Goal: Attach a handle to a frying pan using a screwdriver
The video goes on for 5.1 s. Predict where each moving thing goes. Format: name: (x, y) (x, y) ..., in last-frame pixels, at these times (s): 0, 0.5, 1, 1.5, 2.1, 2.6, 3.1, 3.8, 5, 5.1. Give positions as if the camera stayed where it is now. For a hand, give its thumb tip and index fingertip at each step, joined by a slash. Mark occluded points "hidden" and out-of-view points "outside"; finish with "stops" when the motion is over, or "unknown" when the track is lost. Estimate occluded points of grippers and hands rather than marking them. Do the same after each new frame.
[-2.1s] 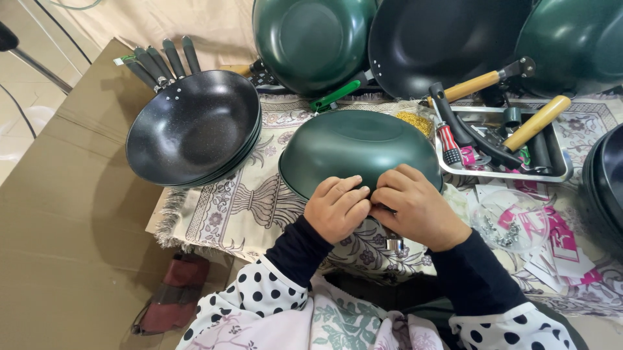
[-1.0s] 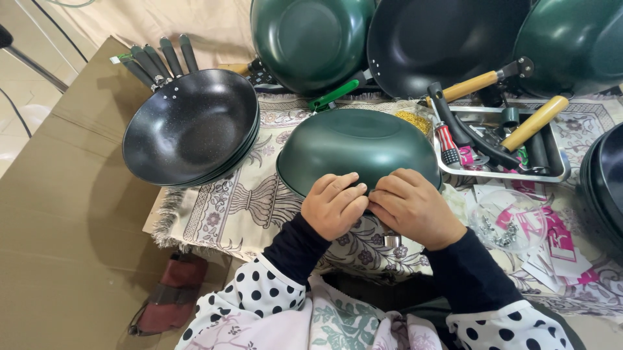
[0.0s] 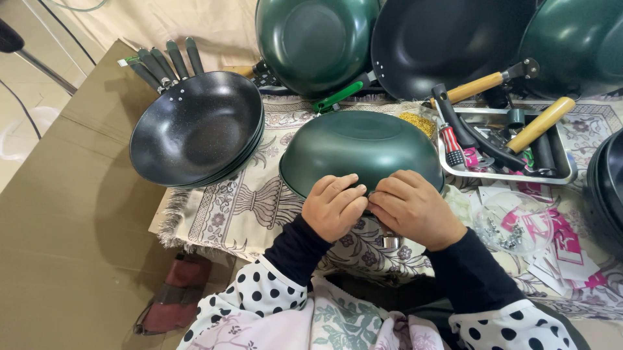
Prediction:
left hand: (363, 207)/(363, 201) (364, 206)/(365, 202) (365, 205)/(367, 202) (367, 206)/(369, 201) (368, 202)/(373, 196) (367, 199)/(372, 193) (368, 199)/(373, 192) (371, 200)/(374, 194) stops
right hand: (367, 201)/(374, 203) (368, 203)/(378, 205) (370, 202)/(380, 205) (369, 201)/(379, 203) (376, 195)/(380, 197) (380, 189)/(384, 191) (375, 190)/(380, 191) (376, 201)/(383, 202) stops

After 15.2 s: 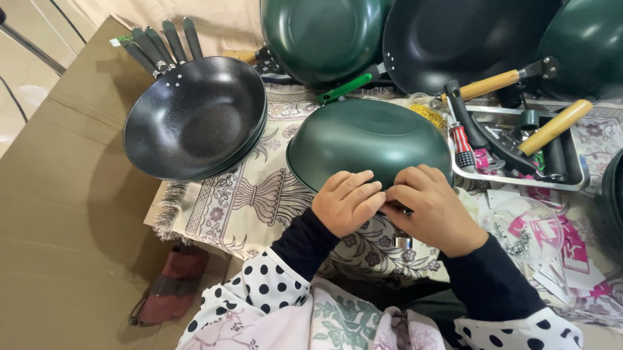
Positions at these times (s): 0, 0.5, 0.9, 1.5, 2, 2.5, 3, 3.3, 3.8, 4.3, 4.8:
green frying pan with black interior and metal handle bracket: (370, 152) (365, 150) (366, 150) (372, 161) (377, 161) (381, 161) (380, 160) (378, 160) (376, 160) (364, 164) (355, 165)
left hand: (382, 201)/(384, 195) (371, 197)/(376, 191) (374, 198)/(379, 193) (383, 211)/(388, 202) (388, 212)/(395, 199) (404, 206)/(403, 200) (394, 206)/(399, 196) (390, 218)/(399, 198) (384, 217)/(396, 196) (358, 202)/(374, 195) (312, 215)/(325, 192)
right hand: (387, 204)/(387, 199) (382, 201)/(382, 199) (384, 201)/(383, 202) (396, 206)/(390, 210) (397, 207)/(395, 201) (403, 206)/(409, 207) (407, 204)/(407, 208) (405, 200)/(409, 210) (394, 206)/(397, 202) (450, 172)/(433, 163) (439, 181)/(441, 142)

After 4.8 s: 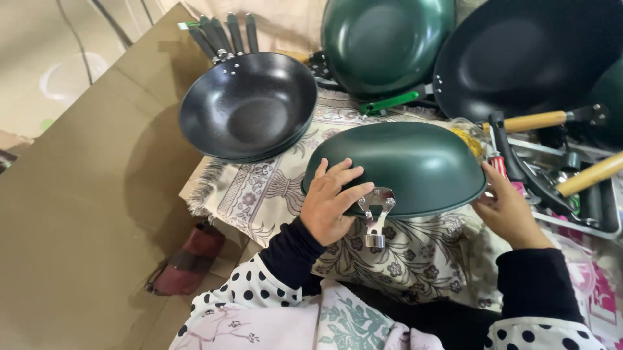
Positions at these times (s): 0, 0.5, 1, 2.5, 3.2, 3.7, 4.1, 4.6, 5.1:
green frying pan with black interior and metal handle bracket: (394, 170) (411, 169) (409, 182) (375, 207) (375, 207) (375, 207) (392, 208) (397, 212) (399, 217)
red-handled screwdriver: (497, 163) (497, 163) hidden (497, 168) (509, 168) (430, 205) (374, 199) (368, 189) (365, 185)
left hand: (349, 208)/(369, 187) (336, 204)/(332, 184) (315, 186)/(312, 173) (478, 210)/(478, 194) (484, 169)/(505, 155) (421, 198)/(430, 190) (320, 190)/(318, 169) (321, 190)/(323, 179) (322, 183)/(323, 177)
right hand: (472, 200)/(480, 163) (450, 187)/(451, 169) (498, 181)/(506, 179) (490, 182)/(496, 174) (507, 175)/(513, 162) (433, 212)/(435, 194) (395, 206)/(392, 193) (387, 195)/(383, 182) (385, 196)/(379, 180)

